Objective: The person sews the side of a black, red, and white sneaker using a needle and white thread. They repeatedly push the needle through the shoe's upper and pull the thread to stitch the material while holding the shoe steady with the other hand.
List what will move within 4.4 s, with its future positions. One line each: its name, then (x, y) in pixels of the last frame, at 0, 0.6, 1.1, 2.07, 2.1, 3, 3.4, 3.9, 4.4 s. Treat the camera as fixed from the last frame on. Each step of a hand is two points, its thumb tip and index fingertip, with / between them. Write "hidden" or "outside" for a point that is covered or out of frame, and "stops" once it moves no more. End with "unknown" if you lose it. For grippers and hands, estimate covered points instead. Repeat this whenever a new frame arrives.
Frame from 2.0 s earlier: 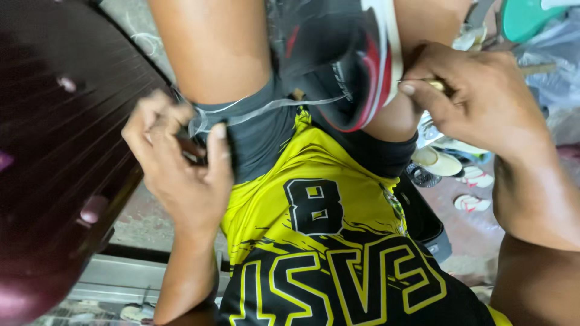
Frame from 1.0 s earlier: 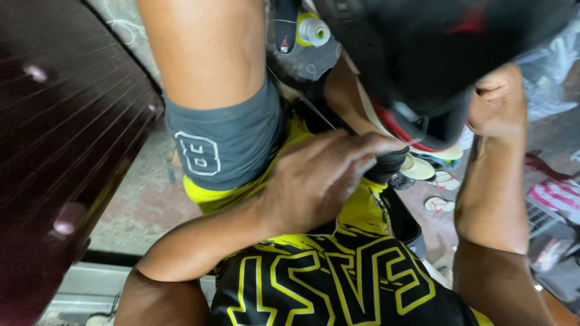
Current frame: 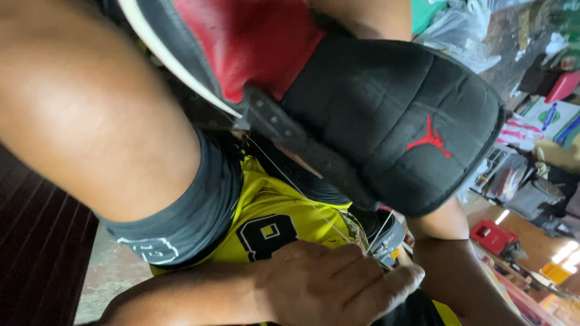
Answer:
black, red and white sneaker: (326, 95) (270, 106) (266, 156) (255, 162) (255, 163) (313, 141) (290, 143) (281, 174) (297, 188)
white thread: (381, 231) hidden hidden (325, 175) (326, 173) (354, 216) (356, 219) (341, 165) (344, 178)
left hand: (379, 290)/(413, 268) (301, 206)/(298, 184) (274, 188)/(265, 187) (256, 191)/(249, 190) (256, 192)/(249, 190) (339, 204)/(336, 205) (342, 226)/(344, 167) (347, 237)/(335, 171) (366, 234)/(357, 184)
right hand: (379, 113)/(383, 110) (359, 150)/(363, 142) (332, 183)/(343, 180) (343, 174)/(387, 166) (347, 170)/(391, 162) (350, 234)/(340, 188) (381, 221)/(374, 208) (422, 116)/(427, 114) (401, 150)/(397, 127)

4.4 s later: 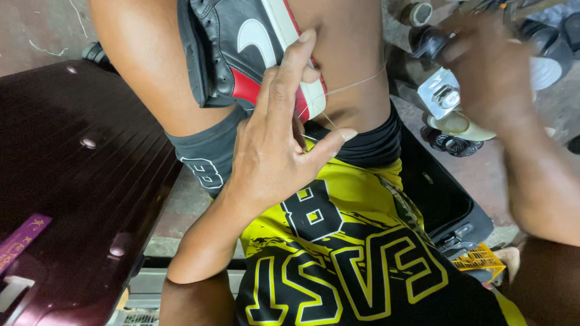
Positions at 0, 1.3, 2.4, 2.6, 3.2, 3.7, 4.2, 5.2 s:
black, red and white sneaker: (249, 50) (250, 60) (254, 71) (248, 73) (249, 78) (202, 29) (239, 80) (248, 75)
stitching awl needle: hidden (331, 105) (342, 110) (370, 123) hidden hidden hidden (308, 104)
white thread: (349, 86) (205, 136) (322, 100) (317, 108) (332, 105) (322, 100) (312, 94) (344, 84)
left hand: (354, 132)/(296, 35) (134, 143)/(132, 178) (253, 115)/(235, 137) (232, 112)/(226, 141) (256, 122)/(232, 141) (242, 104)/(221, 127) (240, 138)/(230, 139) (288, 120)/(253, 142)
right hand: (447, 68)/(441, 37) (286, 129)/(311, 78) (311, 145)/(327, 70) (337, 154)/(339, 72) (333, 119)/(342, 120) (229, 32)/(265, 45) (353, 66)/(336, 59) (341, 120)/(314, 101)

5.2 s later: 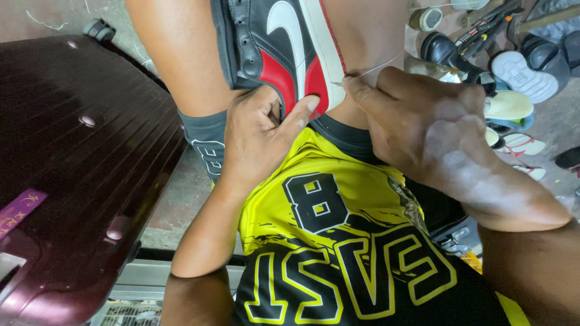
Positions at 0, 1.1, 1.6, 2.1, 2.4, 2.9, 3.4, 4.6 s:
black, red and white sneaker: (276, 50) (245, 28) (290, 47) (294, 69) (287, 66) (288, 60) (284, 68) (289, 58)
stitching awl needle: (341, 84) hidden (390, 72) (393, 81) (387, 78) hidden hidden (427, 101)
white thread: (376, 68) hidden hidden (297, 105) (303, 102) (291, 102) hidden (368, 88)
left hand: (313, 102)/(274, 123) (262, 109)/(260, 108) (187, 161)/(151, 156) unknown
right hand: (374, 104)/(349, 80) (331, 76)/(340, 65) (368, 79)/(384, 74) (361, 86)/(375, 81) (361, 84)/(375, 75) (356, 85)/(365, 77) (350, 92)/(358, 88) (396, 95)/(437, 95)

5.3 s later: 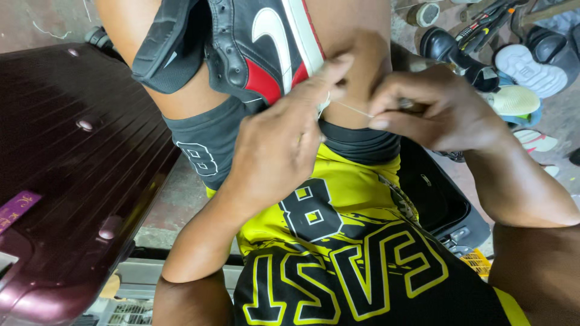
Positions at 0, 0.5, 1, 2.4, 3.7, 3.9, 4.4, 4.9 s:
black, red and white sneaker: (258, 45) (249, 49) (251, 42) (258, 60) (262, 45) (236, 16) (265, 51) (259, 50)
stitching awl needle: (406, 104) hidden hidden (337, 89) (335, 68) (301, 17) (356, 47) hidden
white thread: (349, 108) (360, 60) (353, 75) (252, 100) (373, 34) outside (184, 121) (346, 73)
left hand: (320, 115)/(330, 58) (340, 127)/(297, 39) (338, 118)/(302, 33) (210, 122)/(215, 110) (275, 97)/(270, 90) (263, 85)/(260, 85) (267, 98)/(268, 97) (286, 98)/(264, 110)
right hand: (369, 122)/(373, 113) (433, 29)/(436, 12) unknown

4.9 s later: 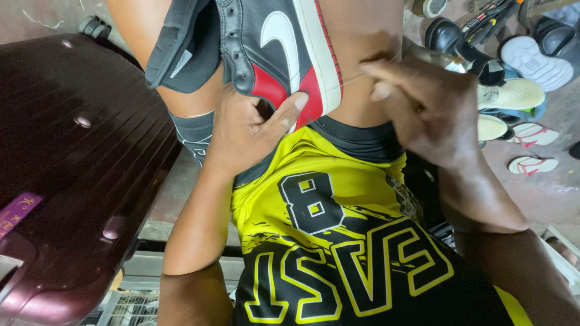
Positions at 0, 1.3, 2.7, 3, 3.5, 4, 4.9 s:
black, red and white sneaker: (272, 54) (257, 50) (437, 11) (402, 15) (287, 48) (277, 55) (274, 58)
white thread: (358, 78) (183, 126) (249, 34) (326, 124) (273, 138) hidden hidden
left hand: (298, 103)/(275, 115) (290, 92)/(279, 98) (320, 152)/(285, 49) (290, 129)/(277, 112) (198, 173)/(221, 175) (283, 98)/(285, 88) (282, 101)/(280, 104)
right hand: (393, 83)/(379, 73) (331, 98)/(323, 81) (434, 33)/(442, 29) (438, 23)/(447, 21) (369, 71)/(369, 67) (348, 85)/(355, 79) (348, 86)/(364, 83)

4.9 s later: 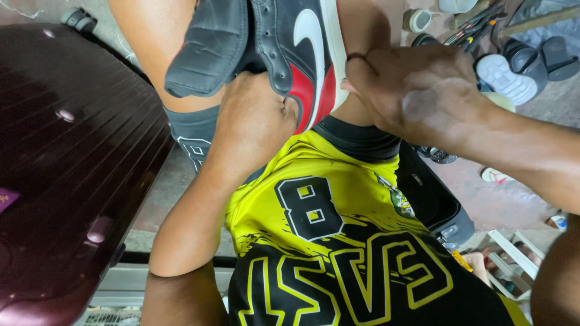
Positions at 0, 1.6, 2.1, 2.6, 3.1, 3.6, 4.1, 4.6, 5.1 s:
black, red and white sneaker: (285, 54) (303, 37) (292, 45) (293, 40) (296, 51) (281, 61) (286, 62) (295, 61) (297, 61)
stitching awl needle: hidden (434, 106) (425, 101) (415, 96) (404, 91) (360, 96) (366, 91) (391, 95) (416, 99)
white thread: hidden (387, 104) (387, 63) (362, 100) (378, 86) (261, 108) (257, 97) (358, 93) (368, 96)
left hand: (289, 97)/(288, 100) (357, 117)/(378, 48) (361, 123)/(347, 37) (370, 117)/(356, 28) (259, 106)/(263, 97) (238, 116)/(196, 155) (228, 121)/(233, 109) (290, 101)/(288, 96) (286, 108)/(289, 93)
right hand: (355, 85)/(370, 82) (389, 120)/(393, 113) (457, 35)/(466, 26) (509, 31)/(508, 33) (404, 95)/(387, 57) (305, 109)/(336, 71) (311, 106)/(341, 64) (365, 134)/(387, 56) (381, 98)/(390, 101)

